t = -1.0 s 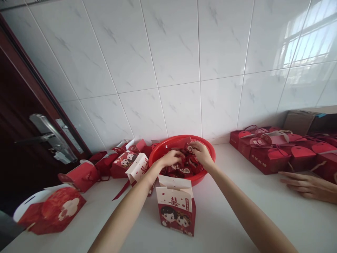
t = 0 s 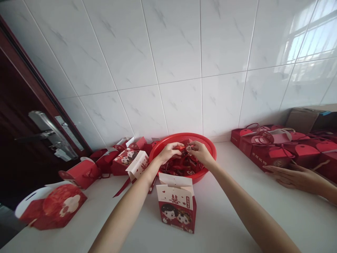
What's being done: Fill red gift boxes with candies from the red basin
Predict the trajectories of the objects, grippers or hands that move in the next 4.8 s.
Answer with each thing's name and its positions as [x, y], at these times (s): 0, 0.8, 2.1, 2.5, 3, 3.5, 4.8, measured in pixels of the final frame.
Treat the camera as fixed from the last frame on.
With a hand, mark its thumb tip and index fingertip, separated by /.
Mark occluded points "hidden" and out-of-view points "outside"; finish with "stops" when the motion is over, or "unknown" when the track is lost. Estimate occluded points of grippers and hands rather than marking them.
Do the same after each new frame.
small red pyramid-shaped box: hidden hidden [184, 146] [183, 138] [181, 141] [182, 143] [184, 138]
left hand: [181, 154]/[185, 146] [180, 154]/[186, 149] [176, 153]/[183, 153] [174, 148]/[178, 141] unknown

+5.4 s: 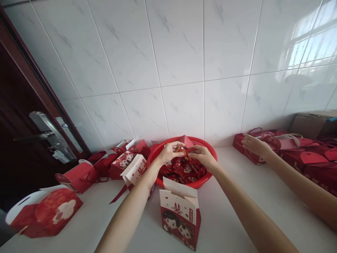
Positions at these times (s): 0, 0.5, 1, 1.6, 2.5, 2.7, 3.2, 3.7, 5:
handful of red wrapped candies: [185, 151] [185, 152] [186, 150] [187, 150] [187, 148] [189, 147] [192, 146] [191, 147] [187, 173]
left hand: [186, 155]/[185, 147] [188, 157]/[185, 151] [187, 155]/[186, 145] [186, 154]/[187, 146] [186, 155]/[187, 151] [186, 151]/[185, 150] [174, 154]/[175, 157] [181, 170]/[187, 170] [183, 180]/[181, 186]
right hand: [187, 155]/[187, 151] [186, 157]/[186, 154] [188, 154]/[190, 151] [188, 155]/[188, 151] [190, 147]/[191, 146] [190, 148]/[192, 146] [191, 146]/[196, 146] [191, 148]/[195, 147] [187, 186]/[183, 173]

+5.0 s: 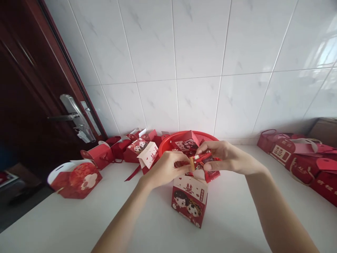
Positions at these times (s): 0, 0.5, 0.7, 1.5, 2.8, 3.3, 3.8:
red and cream gift box with cartoon couple: [190, 199] [190, 197] [191, 194] [201, 207] [198, 189] [194, 185] [195, 181]
handful of red wrapped candies: [201, 160] [200, 164] [202, 163] [213, 183] hidden hidden hidden
left hand: [196, 166]/[193, 171] [193, 169]/[192, 177] [191, 166]/[194, 172] [203, 222]/[204, 200] [195, 182]/[193, 175] [188, 169]/[198, 159] [182, 154]/[184, 157]
right hand: [204, 168]/[198, 159] [200, 173]/[196, 166] [200, 172]/[196, 165] [211, 208]/[203, 182] [199, 179]/[200, 167] [204, 172]/[201, 167] [214, 144]/[202, 153]

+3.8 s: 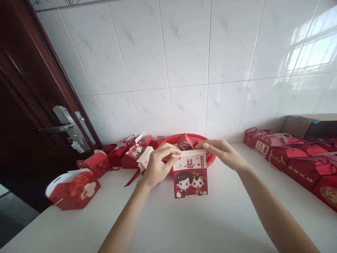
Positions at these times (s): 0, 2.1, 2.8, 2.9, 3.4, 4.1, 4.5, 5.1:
red and cream gift box with cartoon couple: [190, 174] [276, 162] stops
red and cream gift box with cartoon couple: [145, 159] [145, 159] [145, 186] [151, 197] [192, 195] [194, 202] stops
left hand: [178, 154]/[180, 156] [128, 156]/[126, 156] [145, 170]/[149, 161] [159, 177]/[164, 168] [220, 190]/[224, 182] [190, 173]/[191, 178] [193, 164]/[200, 151] [185, 145]/[180, 150]
right hand: [203, 143]/[194, 152] [282, 153]/[287, 148] [227, 184]/[223, 179] [213, 202]/[209, 192] [204, 214]/[203, 192] [207, 208]/[202, 192] [217, 186]/[209, 185] [211, 189]/[206, 188]

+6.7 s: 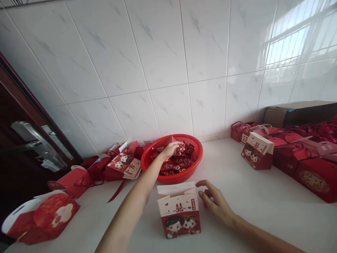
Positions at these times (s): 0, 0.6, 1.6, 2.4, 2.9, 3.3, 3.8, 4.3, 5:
handful of red wrapped candies: [180, 148] [180, 146] [187, 139] [189, 140] [190, 140] [185, 140] stops
left hand: [180, 146]/[185, 144] [181, 138]/[186, 147] [186, 165]/[186, 162] [186, 168]/[189, 166] [181, 146]/[182, 141] [177, 141]/[180, 138] [176, 143]/[179, 139] [178, 140]/[177, 138] [179, 140]/[178, 137]
right hand: [198, 189]/[196, 188] [181, 145]/[183, 148] [188, 140]/[193, 138] [188, 138]/[189, 139] [188, 137]/[189, 137] [183, 140]/[186, 140] [186, 138]/[189, 138] [184, 141]/[188, 139] [183, 139]/[186, 139]

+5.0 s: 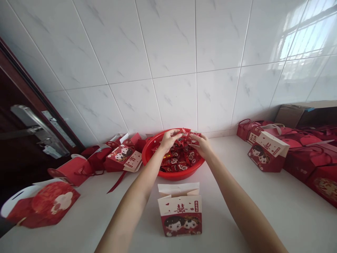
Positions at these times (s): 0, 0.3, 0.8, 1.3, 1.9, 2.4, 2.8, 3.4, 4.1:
left hand: [182, 135]/[181, 132] [183, 134]/[182, 132] [179, 148]/[181, 151] [185, 155]/[183, 155] [183, 148]/[184, 146] [177, 145]/[177, 143] [178, 145]/[178, 143] [179, 148]/[181, 143] [180, 156]/[181, 149]
right hand: [188, 135]/[191, 135] [188, 135]/[190, 134] [187, 135]/[190, 134] [188, 135]/[190, 134] [192, 133]/[194, 133] [191, 134]/[193, 133] [190, 135]/[192, 134] [187, 137]/[188, 137] [191, 145]/[189, 143]

